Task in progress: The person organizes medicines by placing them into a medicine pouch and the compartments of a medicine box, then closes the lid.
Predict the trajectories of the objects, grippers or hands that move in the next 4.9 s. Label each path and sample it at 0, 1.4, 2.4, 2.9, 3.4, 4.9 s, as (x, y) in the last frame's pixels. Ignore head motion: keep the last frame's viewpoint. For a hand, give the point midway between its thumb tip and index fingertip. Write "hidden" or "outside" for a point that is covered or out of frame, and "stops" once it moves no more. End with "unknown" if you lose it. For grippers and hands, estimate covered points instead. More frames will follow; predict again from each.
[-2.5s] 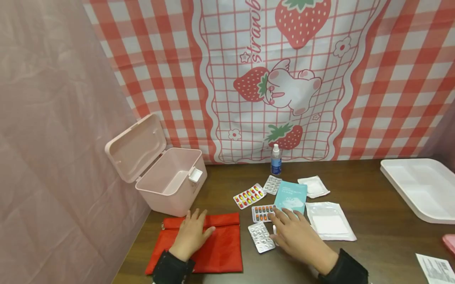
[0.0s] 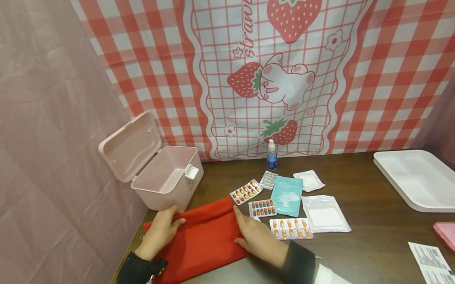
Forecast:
red fabric medicine pouch: (198, 240) (202, 219) (206, 216) (204, 216) (204, 216) (203, 220)
left hand: (189, 217) (194, 206) (176, 215) stops
right hand: (239, 222) (239, 187) (246, 187) (245, 199) (224, 210) (224, 218)

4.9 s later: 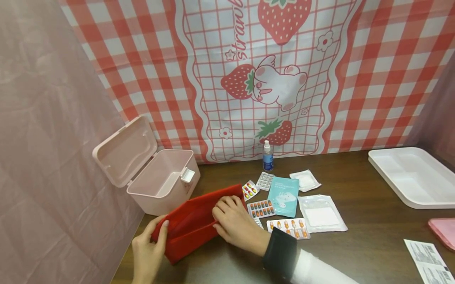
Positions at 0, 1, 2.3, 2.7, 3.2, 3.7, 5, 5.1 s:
silver tablet blister pack: (258, 223) (258, 223) (258, 223) (252, 231) (252, 232) (253, 234) (230, 217) (225, 213)
right hand: (220, 220) (224, 229) (259, 221) (257, 230) (256, 231) (255, 229) (233, 212) (227, 209)

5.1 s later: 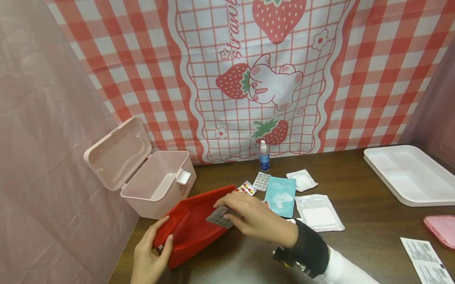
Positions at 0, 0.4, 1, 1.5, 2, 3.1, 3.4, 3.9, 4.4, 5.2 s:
silver tablet blister pack: (220, 217) (203, 214) hidden hidden hidden (213, 237) stops
right hand: (224, 212) (207, 212) (207, 232) (207, 239) (210, 241) (216, 225) (229, 218) (253, 212) (258, 210) (262, 208)

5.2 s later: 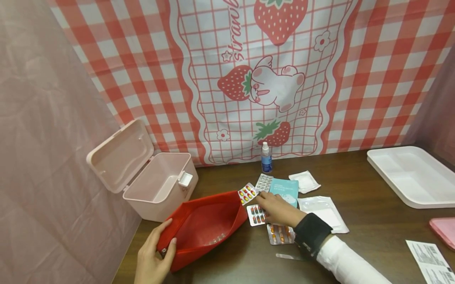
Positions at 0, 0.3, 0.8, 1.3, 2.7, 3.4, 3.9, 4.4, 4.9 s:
red and dark capsule blister pack: (257, 215) (258, 214) (259, 214) (261, 210) (203, 226) (209, 238) (211, 240) (213, 239) (216, 237)
right hand: (264, 210) (264, 212) (268, 209) (269, 204) (212, 219) (215, 232) (220, 235) (219, 230) (226, 222)

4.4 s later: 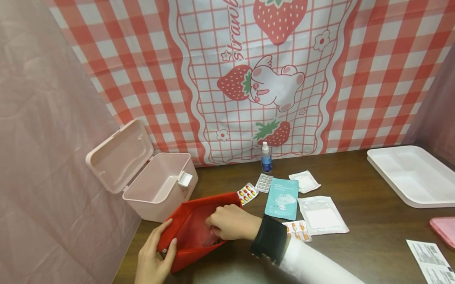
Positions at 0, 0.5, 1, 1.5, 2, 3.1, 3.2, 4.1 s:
small clear plastic dropper tube: (289, 256) (289, 256) (289, 256) (289, 256) (285, 255) (267, 241) (261, 237) (207, 233)
right hand: (219, 230) (226, 223) (259, 220) (281, 240) (297, 258) (278, 238) (273, 236) (220, 226)

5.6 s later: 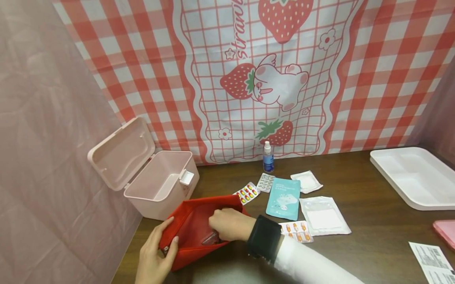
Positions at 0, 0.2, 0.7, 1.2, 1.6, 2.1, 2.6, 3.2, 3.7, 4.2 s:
orange capsule blister pack: (295, 231) (295, 231) (295, 231) (295, 231) (295, 231) (283, 232) (282, 232) (281, 233) (276, 231) (262, 228)
right hand: (224, 231) (222, 227) (224, 221) (250, 212) (275, 216) (289, 227) (289, 229) (288, 229) (284, 228) (273, 226)

